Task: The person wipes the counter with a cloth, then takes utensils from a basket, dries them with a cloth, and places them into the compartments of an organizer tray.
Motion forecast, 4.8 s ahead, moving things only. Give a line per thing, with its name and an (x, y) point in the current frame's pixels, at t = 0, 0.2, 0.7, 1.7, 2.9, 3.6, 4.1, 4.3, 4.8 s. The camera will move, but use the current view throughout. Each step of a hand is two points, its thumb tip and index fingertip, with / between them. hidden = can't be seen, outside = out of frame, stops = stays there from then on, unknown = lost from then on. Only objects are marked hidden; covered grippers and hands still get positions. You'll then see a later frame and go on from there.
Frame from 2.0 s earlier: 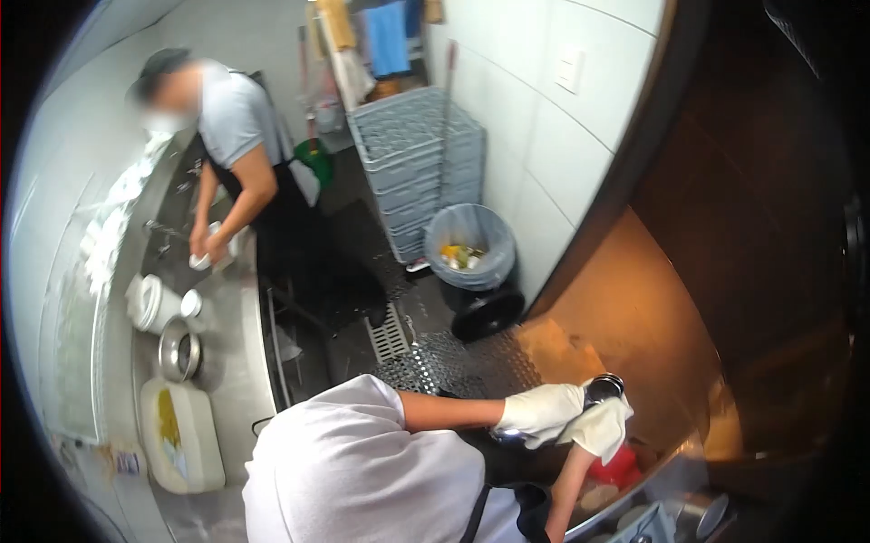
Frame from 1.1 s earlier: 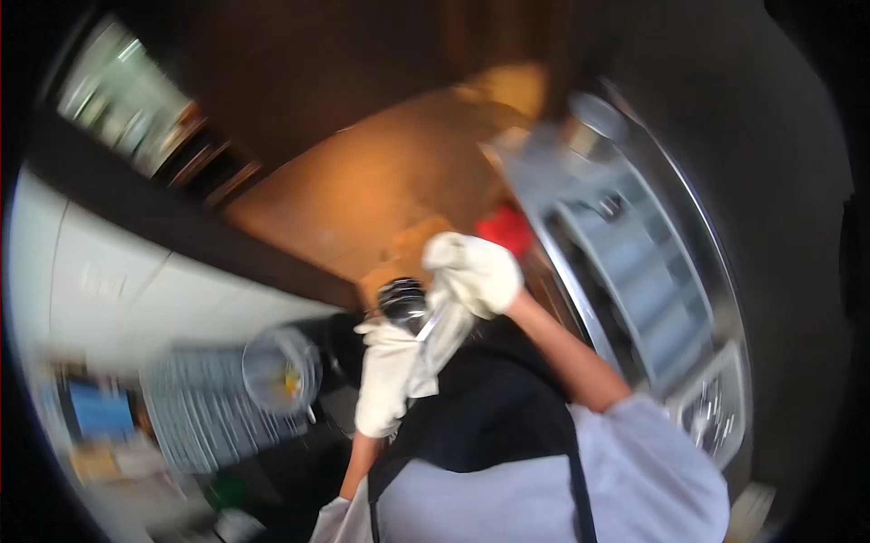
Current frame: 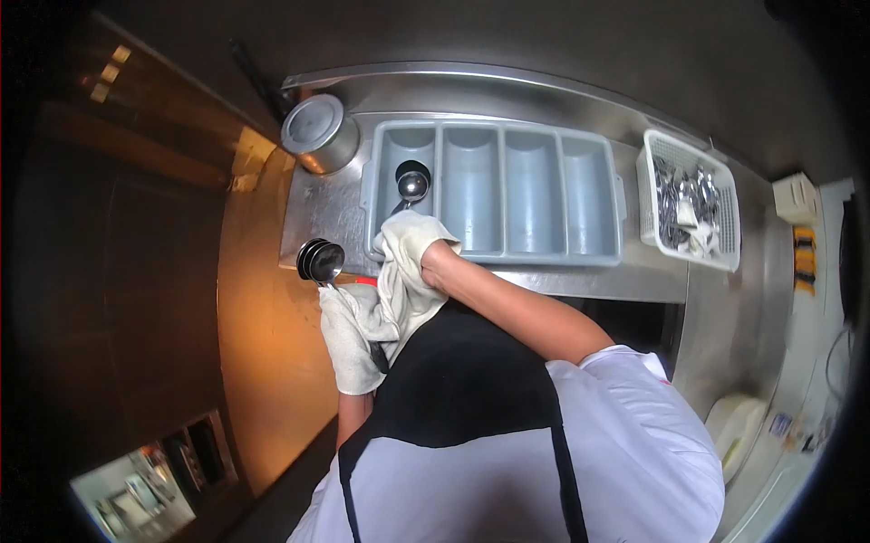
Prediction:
white cloth: (385, 301) (366, 290) (370, 270) (468, 316) (398, 308) (345, 274) (401, 300) (419, 304) (367, 272)
bunch of steel soup spoons: (322, 265) (313, 239) (343, 225) (442, 303) (369, 236) (337, 223) (397, 262) (411, 273) (396, 242)
steel soup spoon: hidden hidden hidden (460, 274) (502, 228) (415, 168) stops
steel soup spoon: hidden hidden hidden hidden hidden hidden (432, 258) (437, 264) (442, 174)
left hand: (325, 291)/(351, 297) (307, 264)/(333, 270) (329, 245)/(332, 266) (429, 305)/(423, 306) (374, 293)/(384, 297) (321, 240)/(333, 278) (385, 310)/(380, 295) (392, 305)/(393, 291) (381, 287)/(382, 270)
right hand: (381, 236)/(382, 240) (395, 255)/(399, 254) (389, 235)/(389, 232) (507, 289)/(512, 281) (446, 294)/(456, 297) (359, 245)/(364, 243) (462, 259)/(458, 261) (462, 271)/(463, 269) (399, 223)/(403, 222)

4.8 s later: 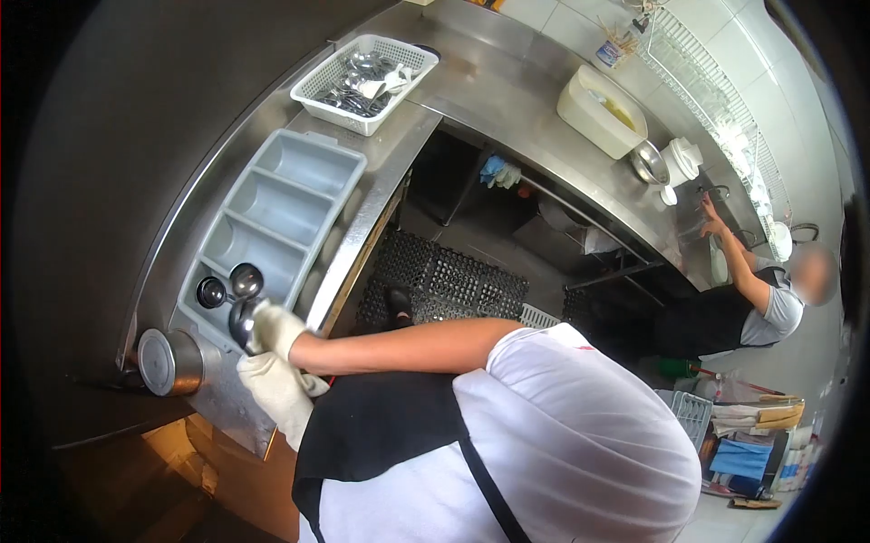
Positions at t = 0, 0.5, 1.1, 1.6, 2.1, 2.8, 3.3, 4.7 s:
white cloth: (276, 373) (281, 404) (289, 372) (323, 337) (348, 298) (271, 394) (249, 391) (274, 379)
bunch of steel soup spoons: (245, 326) (233, 384) (266, 340) (281, 316) (328, 293) (281, 322) (247, 348) (224, 292)
steel soup spoon: (247, 286) (263, 322) (223, 293) (223, 293) (223, 293) (223, 293) (223, 293) hidden
steel soup spoon: hidden hidden hidden (325, 341) (357, 300) (225, 316) (205, 329) hidden
left hand: (275, 357)/(264, 350) (246, 410)/(260, 407) (274, 363)/(301, 381) (320, 316)/(336, 324) (349, 302)/(360, 307) (258, 363)/(257, 361) (225, 389)/(238, 396) (254, 377)/(286, 383)
right hand: (256, 332)/(258, 329) (263, 364)/(263, 377) (256, 339)/(261, 347) (307, 281)/(310, 282) (330, 251)/(334, 237) (235, 349)/(236, 355) (221, 339)/(221, 347) (265, 366)/(270, 364)

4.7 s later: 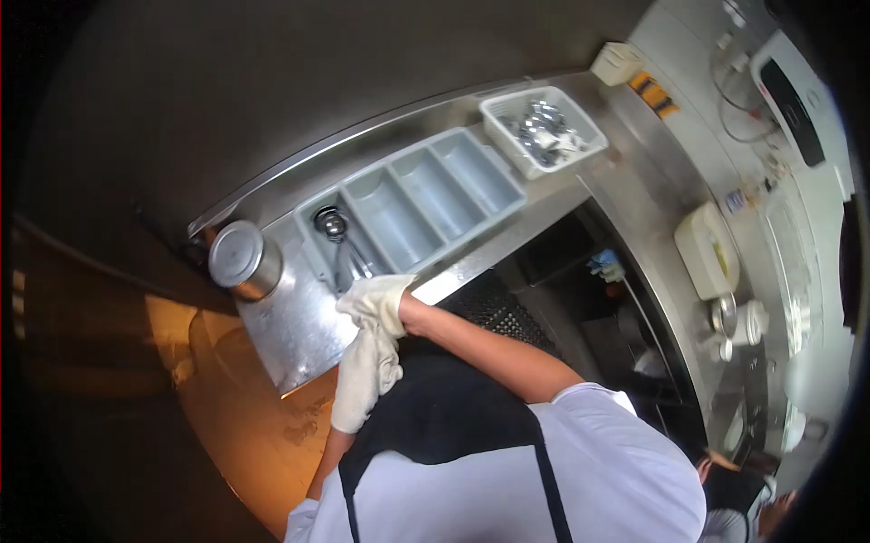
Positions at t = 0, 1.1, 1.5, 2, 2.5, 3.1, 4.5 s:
white cloth: (370, 339) (462, 334) (543, 335) (510, 308) (461, 297) (503, 331) (603, 336)
left hand: (365, 329)/(388, 350) (492, 331)/(487, 335) (565, 354)/(556, 341) (537, 325)/(529, 317) (499, 290)/(493, 293) (540, 342)/(523, 334) (616, 358)/(616, 340)
right hand: (358, 323)/(364, 323) (514, 363)/(516, 361) (710, 259)/(726, 253) unknown

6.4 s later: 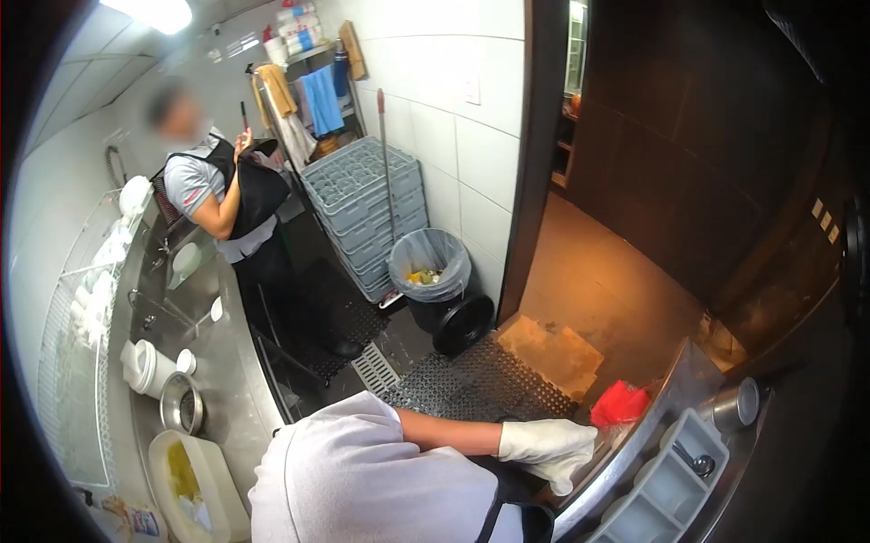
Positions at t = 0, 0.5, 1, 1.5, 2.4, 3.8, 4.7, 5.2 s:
white cloth: hidden hidden hidden (595, 464) (616, 510) (560, 533) outside outside

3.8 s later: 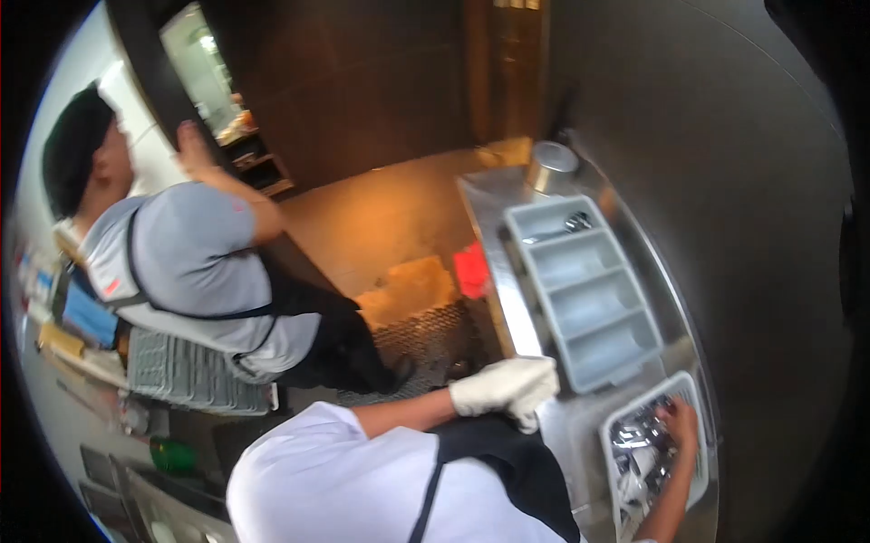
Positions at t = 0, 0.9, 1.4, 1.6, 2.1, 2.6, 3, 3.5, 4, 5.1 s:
white cloth: (508, 388) (541, 378) (600, 403) (611, 405) (545, 401) (528, 388) (541, 399) (539, 398) (571, 400) (581, 429)
bunch of steel spoons: hidden hidden (693, 445) (683, 437) (605, 381) (583, 362) (598, 373) (596, 371) (623, 374) (627, 406)
left hand: (540, 407)/(534, 392) (569, 402)/(566, 394) (611, 425)/(608, 422) (631, 420)/(637, 415) (570, 410)/(569, 410) (567, 373)/(554, 392) (587, 384)/(562, 404) (585, 384)/(556, 409) (591, 420)/(588, 413) (595, 449)/(594, 443)
right hand: (661, 414)/(669, 407) (709, 428)/(711, 419) (727, 445)/(730, 437) (715, 432)/(717, 423) (679, 460)/(692, 459) (672, 470)/(678, 472) (694, 476)/(696, 480) (718, 471)/(719, 469) (737, 493)/(744, 486) (694, 474)/(701, 474)

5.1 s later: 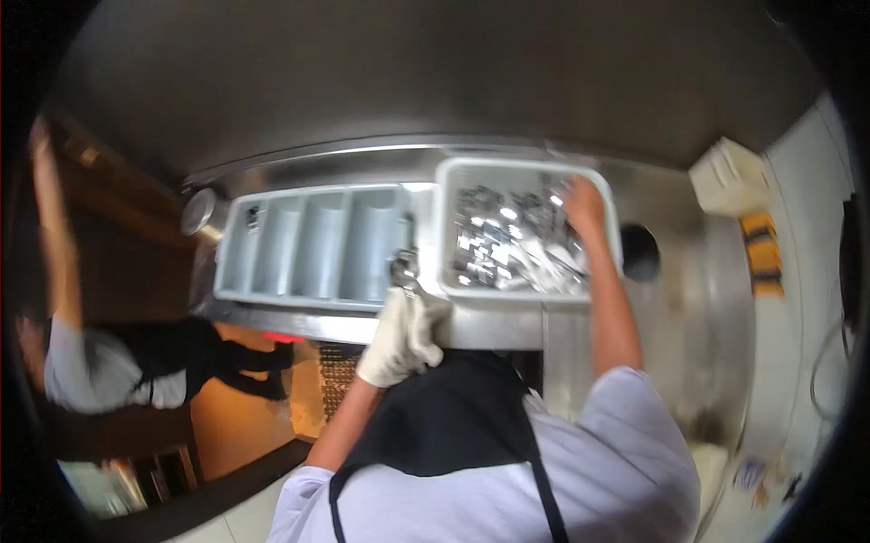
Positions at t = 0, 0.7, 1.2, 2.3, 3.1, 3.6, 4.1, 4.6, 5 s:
white cloth: (404, 334) (385, 350) (393, 339) (392, 344) (413, 328) (387, 345) (360, 368) (347, 373) (358, 356)
bunch of steel spoons: (405, 271) (377, 287) (388, 275) (394, 281) (441, 275) (388, 281) (335, 312) (321, 319) (343, 296)
steel spoon: hidden hidden hidden (577, 190) (439, 311) hidden hidden hidden hidden
steel spoon: hidden hidden hidden hidden hidden hidden hidden (476, 213) (483, 184)
left hand: (436, 325)/(433, 320) (402, 319)/(411, 334) (423, 330)/(410, 334) (427, 344)/(405, 343) (438, 293)/(444, 312) (412, 313)/(414, 321) (353, 327)/(360, 340) (342, 332)/(353, 349) (367, 315)/(374, 330)
right hand: (564, 188)/(570, 179) (560, 189)/(573, 179) (574, 182)/(573, 175) (615, 155)/(615, 142) (437, 239)/(433, 222) (393, 263)/(382, 250) (475, 212)/(477, 192) (474, 198)/(476, 194) (509, 170)/(506, 161)

